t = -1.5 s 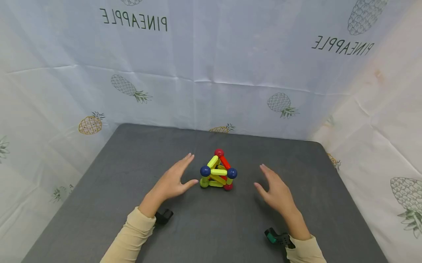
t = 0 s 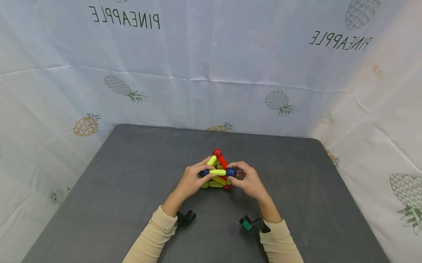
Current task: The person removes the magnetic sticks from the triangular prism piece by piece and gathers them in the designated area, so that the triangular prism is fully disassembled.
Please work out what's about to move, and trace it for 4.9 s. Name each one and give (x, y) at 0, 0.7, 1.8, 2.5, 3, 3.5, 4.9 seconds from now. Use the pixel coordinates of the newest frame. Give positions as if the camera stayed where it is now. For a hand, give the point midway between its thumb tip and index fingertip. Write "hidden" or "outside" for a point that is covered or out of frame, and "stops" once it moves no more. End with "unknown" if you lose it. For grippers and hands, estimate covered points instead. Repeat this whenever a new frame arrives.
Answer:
blue magnetic ball: (231, 172) (233, 173) (250, 164) stops
short lime magnetic stick: (218, 172) (218, 172) (218, 172) (218, 172) (218, 172) (217, 172) (260, 161)
right hand: (228, 174) (232, 174) (250, 164) (252, 160) (228, 169) (219, 174) (265, 162)

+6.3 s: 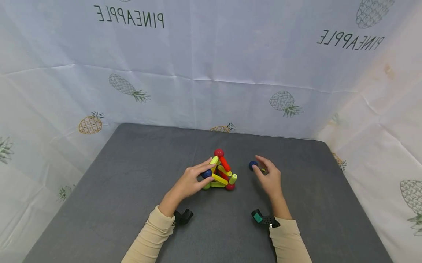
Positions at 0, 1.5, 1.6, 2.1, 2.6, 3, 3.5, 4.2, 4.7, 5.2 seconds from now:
short red magnetic stick: (225, 164) (225, 164) (225, 164) (238, 162) (268, 171) stops
right hand: (256, 163) (226, 168) (227, 168) (243, 167) (274, 173) (275, 176) (276, 176) (269, 171) (239, 179) (233, 182)

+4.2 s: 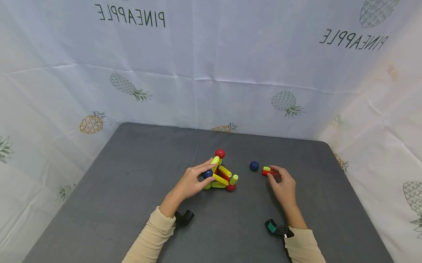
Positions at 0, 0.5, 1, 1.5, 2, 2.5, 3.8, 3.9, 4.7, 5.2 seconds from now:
short lime magnetic stick: (233, 180) (233, 180) (233, 180) (235, 182) (252, 175) (268, 178) hidden hidden (269, 178) (269, 178)
right hand: (270, 172) (240, 179) (233, 182) (236, 184) (257, 177) (273, 180) (260, 178) (253, 178) (226, 176) (229, 175)

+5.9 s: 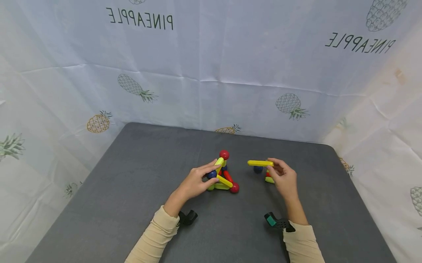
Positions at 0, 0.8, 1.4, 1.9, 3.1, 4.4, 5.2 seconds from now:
long yellow magnetic stick: (260, 163) (301, 176) stops
red magnetic ball: (224, 155) (224, 155) (224, 155) (224, 155) (236, 166) (237, 170) (239, 168)
left hand: (219, 175) (219, 175) (219, 175) (219, 174) (215, 166) (218, 169) (220, 170)
right hand: (269, 165) (314, 176) (316, 177) (316, 178) (242, 169) (231, 172) (234, 168)

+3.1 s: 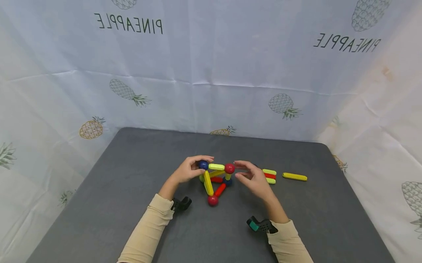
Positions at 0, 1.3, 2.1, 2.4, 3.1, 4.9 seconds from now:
right hand: (236, 170) (225, 174) (228, 169) (233, 166) (234, 169) (226, 180)

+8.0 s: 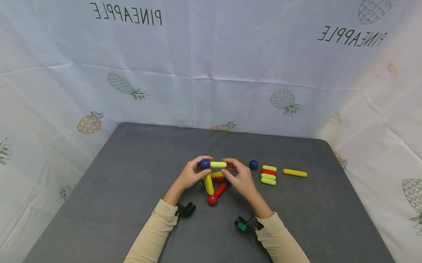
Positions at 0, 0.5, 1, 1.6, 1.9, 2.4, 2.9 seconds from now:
short lime magnetic stick: (218, 164) (218, 164) (232, 162) (262, 183) (266, 186) (268, 186) (273, 188)
right hand: (222, 167) (222, 166) (235, 165) (267, 185) (272, 189) (274, 188) (244, 181)

